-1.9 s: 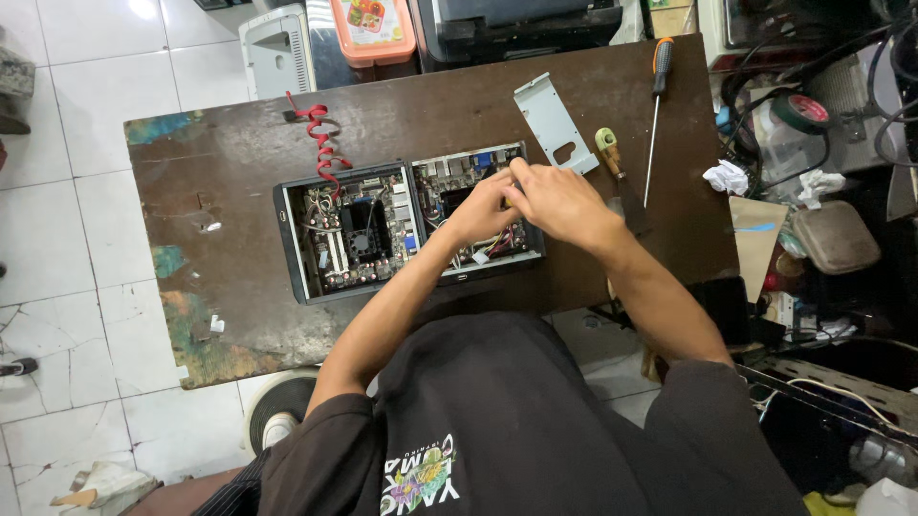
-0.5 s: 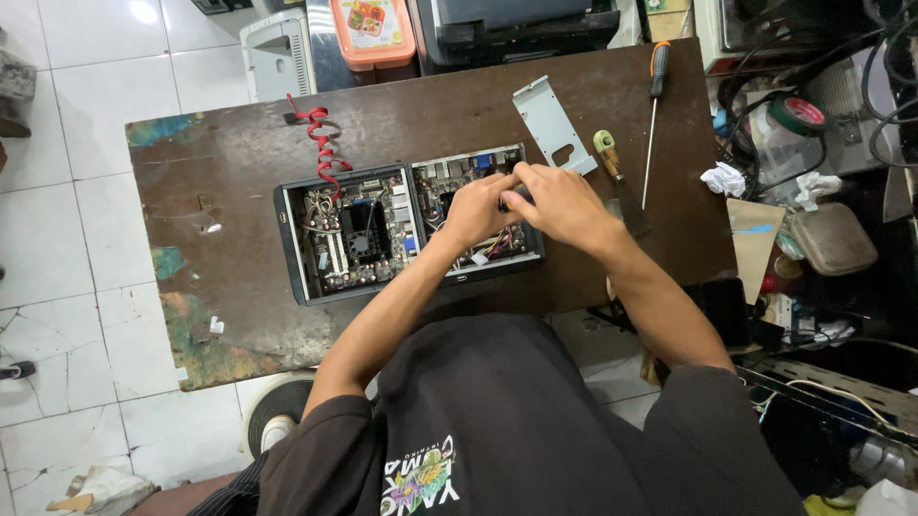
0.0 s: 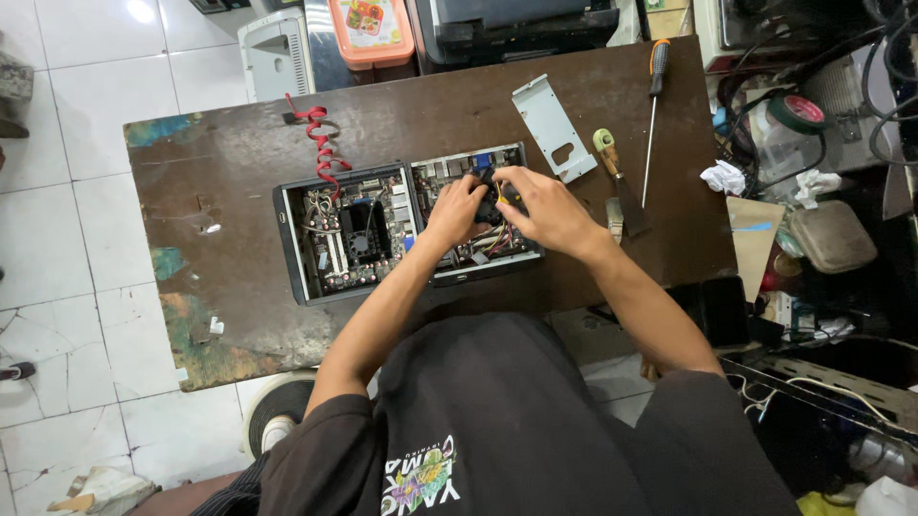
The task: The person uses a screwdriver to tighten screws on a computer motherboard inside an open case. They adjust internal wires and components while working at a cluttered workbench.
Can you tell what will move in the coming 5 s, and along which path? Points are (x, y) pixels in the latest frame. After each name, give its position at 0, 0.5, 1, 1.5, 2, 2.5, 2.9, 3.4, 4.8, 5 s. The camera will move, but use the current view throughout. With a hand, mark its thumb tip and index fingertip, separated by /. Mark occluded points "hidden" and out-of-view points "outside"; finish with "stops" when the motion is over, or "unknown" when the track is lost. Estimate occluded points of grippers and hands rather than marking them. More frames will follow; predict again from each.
left hand: (485, 231)/(485, 190) (484, 228)/(485, 197) (485, 229)/(484, 197) (486, 226)/(484, 197) (486, 227)/(486, 196) (485, 227)/(486, 195) (485, 229)/(484, 196) (485, 229)/(485, 197) (516, 207)/(507, 196) (509, 214)/(517, 202)
right hand: (500, 209)/(492, 178) (513, 214)/(502, 176) (513, 212)/(500, 175) (515, 213)/(504, 177) (514, 216)/(499, 184) (516, 210)/(510, 184) (515, 210)/(516, 190) (529, 199)/(509, 186) (497, 198)/(507, 177) (510, 202)/(511, 179)

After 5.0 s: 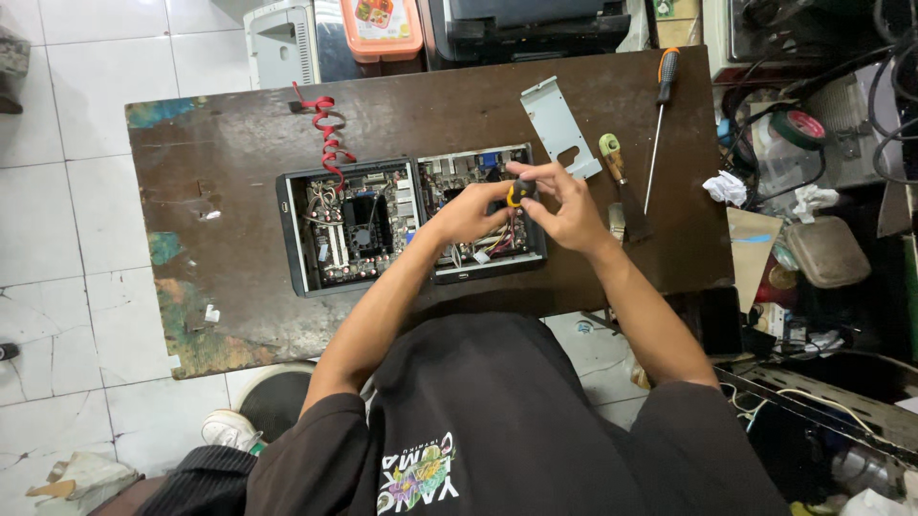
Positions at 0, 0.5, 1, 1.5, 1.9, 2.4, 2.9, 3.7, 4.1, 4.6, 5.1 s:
yellow and black screwdriver: (514, 195) (513, 194) (513, 192) (517, 192) (521, 186) (528, 187) (530, 186) (539, 187) (534, 185) (531, 189) (530, 191)
left hand: (515, 213)/(523, 202) (513, 211)/(518, 197) (517, 213)/(513, 195) (518, 211)/(518, 195) (513, 222)/(516, 180) (486, 227)/(490, 195) (487, 225)/(492, 195) (486, 225)/(488, 194) (488, 220)/(493, 193) (492, 235)/(477, 202) (481, 239)/(477, 211)
right hand: (517, 202)/(520, 179) (513, 204)/(519, 178) (513, 203)/(529, 166) (520, 198)/(527, 161) (523, 192)/(539, 151) (531, 192)/(550, 153) (529, 193)/(548, 155) (540, 193)/(561, 156) stops

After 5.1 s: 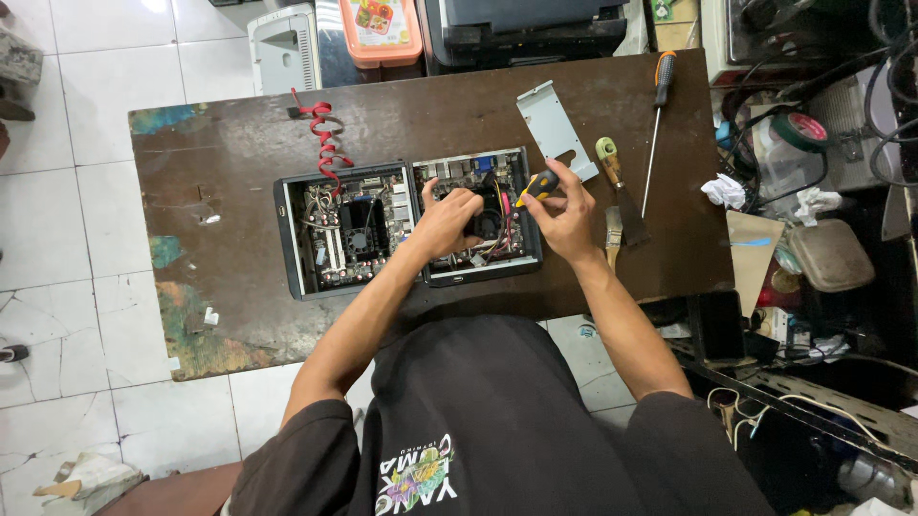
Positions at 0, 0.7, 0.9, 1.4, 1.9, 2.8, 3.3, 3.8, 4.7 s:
yellow and black screwdriver: (524, 196) (526, 195) (531, 196) (527, 195) (521, 203) (539, 201) (532, 200) (539, 200) (563, 194)
left hand: (478, 244)/(473, 216) (478, 240)/(480, 220) (469, 222)/(476, 195) (475, 239)/(477, 223) (476, 243)/(480, 217) (519, 241)/(504, 214) (482, 231)/(485, 211) (484, 226)/(485, 216) (472, 204)/(482, 196)
right hand: (527, 195)/(552, 158) (527, 195)/(553, 160) (534, 192)/(561, 158) (528, 193)/(560, 161) (524, 205)/(558, 181) (539, 207)/(561, 174) (535, 203)/(561, 171) (545, 202)/(573, 169) (576, 192)/(622, 161)

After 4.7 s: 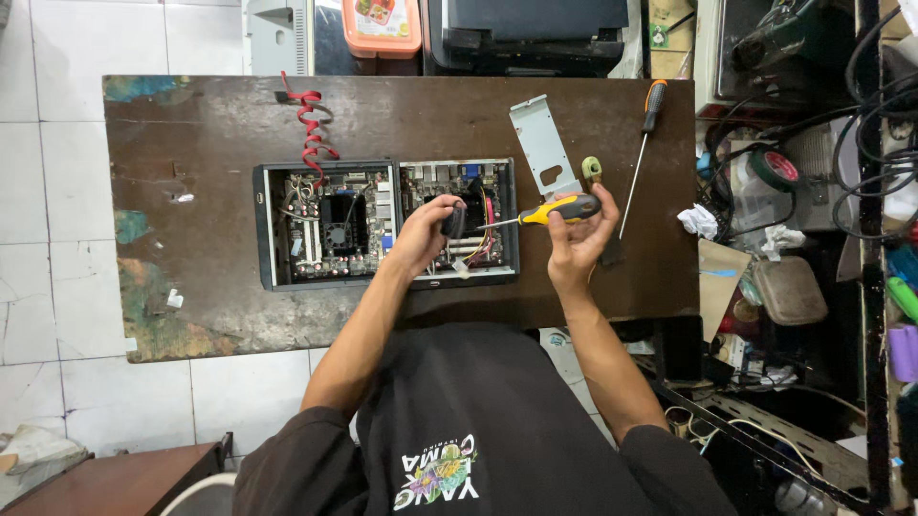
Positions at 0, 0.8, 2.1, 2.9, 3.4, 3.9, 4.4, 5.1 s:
yellow and black screwdriver: (542, 214) (564, 240) (594, 267) (574, 252) (544, 218) (523, 228) (556, 212) (570, 215)
small black cooling fan: (453, 219) (506, 225) (515, 241) (505, 231) (504, 224) (484, 224) (530, 200) (550, 198)
left hand: (452, 211)/(463, 205) (508, 204)/(533, 200) (501, 199)/(555, 225) (481, 178)/(540, 249) (473, 164)/(530, 249) (467, 165)/(510, 216) (454, 251)/(462, 252) (529, 225)/(529, 217)
right hand: (555, 213)/(602, 188) (538, 234)/(566, 201) (575, 261)/(602, 231) (549, 244)/(569, 202) (514, 216)/(519, 195) (489, 233)/(495, 216) (532, 210)/(541, 199) (545, 207)/(557, 197)

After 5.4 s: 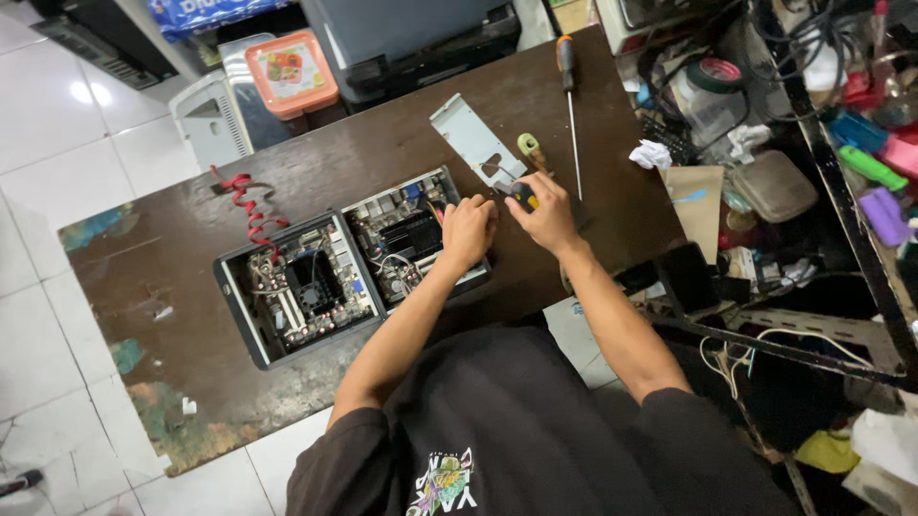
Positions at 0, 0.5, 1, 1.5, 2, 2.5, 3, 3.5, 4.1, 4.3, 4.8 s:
yellow and black screwdriver: (526, 198) (532, 209) (522, 222) (467, 218) (457, 213) (457, 185) (474, 201) (439, 218) (456, 205) (455, 206) (451, 220)
small black cooling fan: (505, 188) (508, 196) (547, 215) hidden hidden hidden hidden (492, 218) stops
left hand: (493, 225)/(491, 219) (494, 204)/(494, 198) (451, 238)/(456, 233) (414, 268)/(393, 227) (414, 263)/(397, 225) (415, 263)/(399, 225) (407, 270)/(389, 223) (389, 281)/(372, 256) (427, 262)/(408, 218) (427, 261)/(407, 221) (367, 247)/(359, 223)
right hand: (507, 199)/(515, 186) (507, 209)/(520, 188) (511, 230)/(517, 208) (452, 219)/(464, 194) (449, 213)/(462, 195) (449, 201)/(459, 190) (470, 214)/(478, 205) (434, 221)/(443, 212) (450, 204)/(461, 196) stops

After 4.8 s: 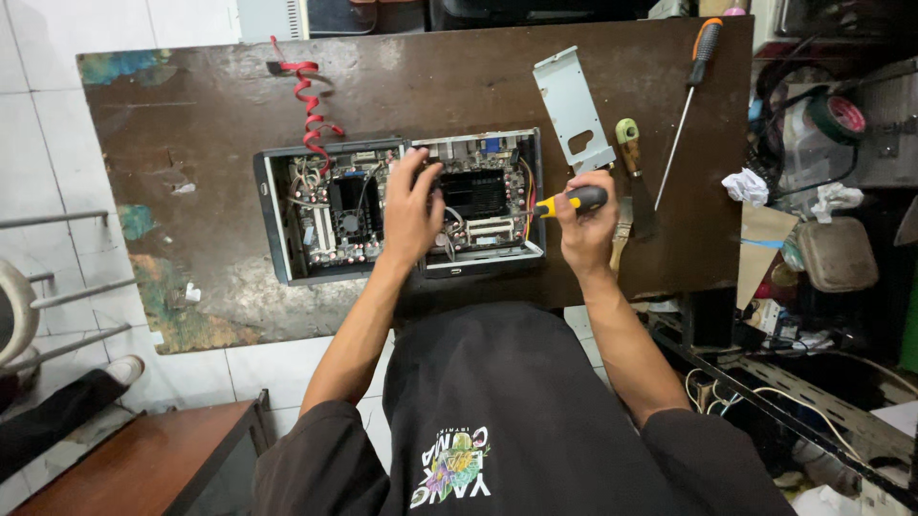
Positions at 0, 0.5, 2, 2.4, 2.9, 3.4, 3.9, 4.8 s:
yellow and black screwdriver: (554, 205) (522, 221) (568, 188) (590, 202) (546, 179) (576, 192) (531, 180) (535, 235)
short pinkish-red SATA cable: (531, 212) (531, 212) (531, 212) (531, 212) (531, 215) (527, 226) (536, 257) (510, 217)
multicolored power cable with white connector: (529, 186) (529, 186) (524, 195) (493, 182) (453, 226) (463, 221) (486, 226) (507, 240)
left hand: (436, 193)/(440, 166) (452, 237)/(445, 214) (530, 166)/(527, 148) (487, 151)/(509, 147) (445, 171)/(456, 154) (456, 162)/(459, 147) (491, 161)/(494, 147) (477, 172)/(473, 166)
right hand: (562, 193)/(576, 187) (507, 223)/(525, 205) (575, 188)/(598, 178) (628, 207)/(642, 193) (530, 184)/(534, 171) (531, 180)/(520, 165) (517, 191)/(516, 165) (511, 240)/(512, 199)

